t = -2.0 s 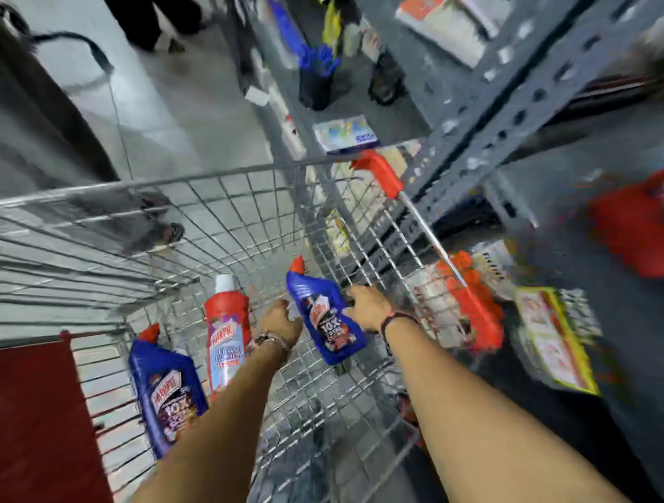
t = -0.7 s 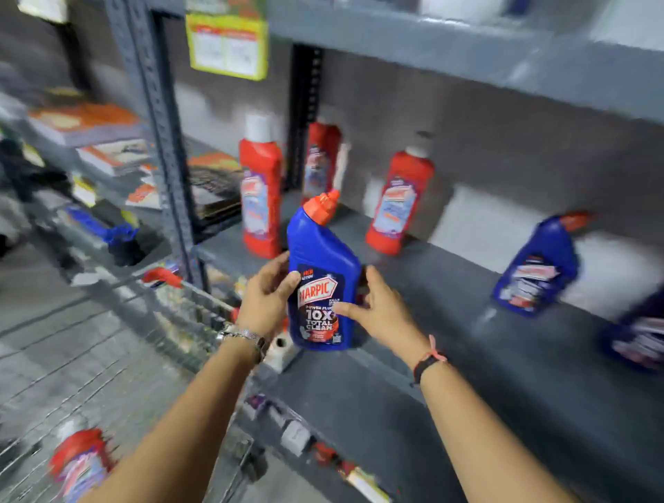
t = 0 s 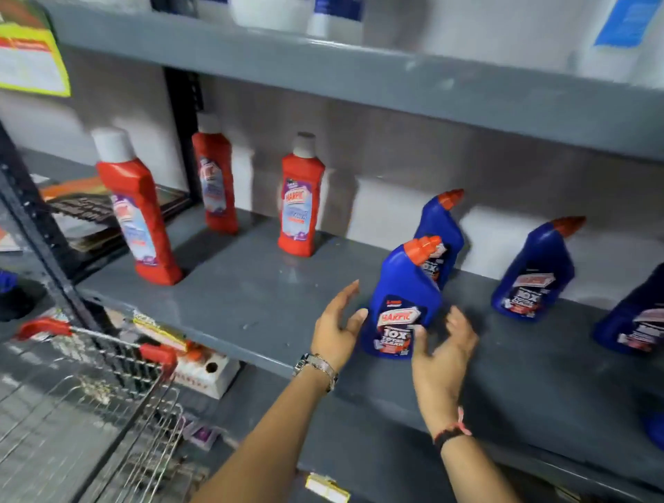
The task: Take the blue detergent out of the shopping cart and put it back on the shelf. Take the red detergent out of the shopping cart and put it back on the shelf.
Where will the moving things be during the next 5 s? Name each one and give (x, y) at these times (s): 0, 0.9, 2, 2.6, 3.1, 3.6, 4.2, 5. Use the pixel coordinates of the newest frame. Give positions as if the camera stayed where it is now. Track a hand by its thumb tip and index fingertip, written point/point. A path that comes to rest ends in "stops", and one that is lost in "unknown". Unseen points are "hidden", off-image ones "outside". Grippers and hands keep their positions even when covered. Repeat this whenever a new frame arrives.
red Harpic bottle with white cap: hidden outside (115, 296) (262, 246) (258, 255) stops
blue Harpic detergent bottle: outside outside outside outside outside outside outside (167, 385)
left hand: (361, 310)/(358, 284) outside (103, 314)/(92, 278) (246, 251)/(239, 226) outside outside outside (154, 407)/(148, 350)
right hand: (415, 329)/(442, 306) outside (132, 312)/(138, 282) (267, 266)/(288, 241) outside outside outside (197, 396)/(209, 353)

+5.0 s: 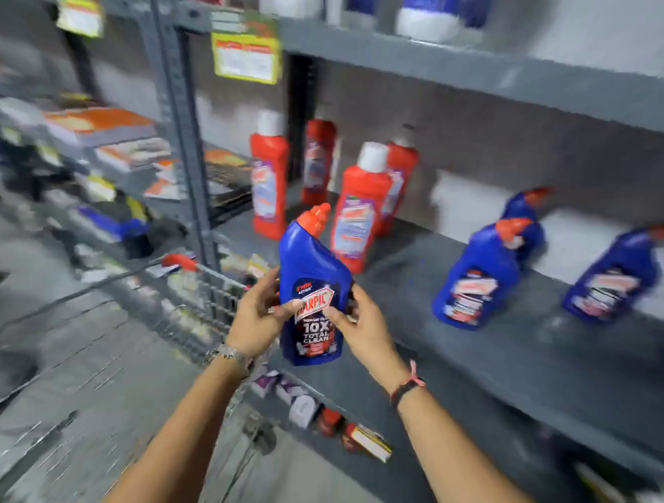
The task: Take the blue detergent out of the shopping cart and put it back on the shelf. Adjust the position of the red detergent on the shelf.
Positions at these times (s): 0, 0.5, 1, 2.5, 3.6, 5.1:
blue Harpic detergent bottle: (478, 278) (478, 278) (478, 278) (478, 278) (514, 292) (518, 297)
blue Harpic detergent bottle: (312, 292) (648, 358) (605, 329) (642, 347) (635, 360) (635, 360)
left hand: (304, 305)/(300, 267) (603, 353)/(602, 311) (564, 352)/(559, 309) (572, 381)/(562, 349) (474, 330)/(469, 303) (342, 269)/(342, 251)
right hand: (323, 310)/(331, 283) (634, 376)/(661, 352) (592, 364)/(624, 341) (620, 409)/(656, 401) (495, 343)/(510, 327) (352, 272)/(367, 263)

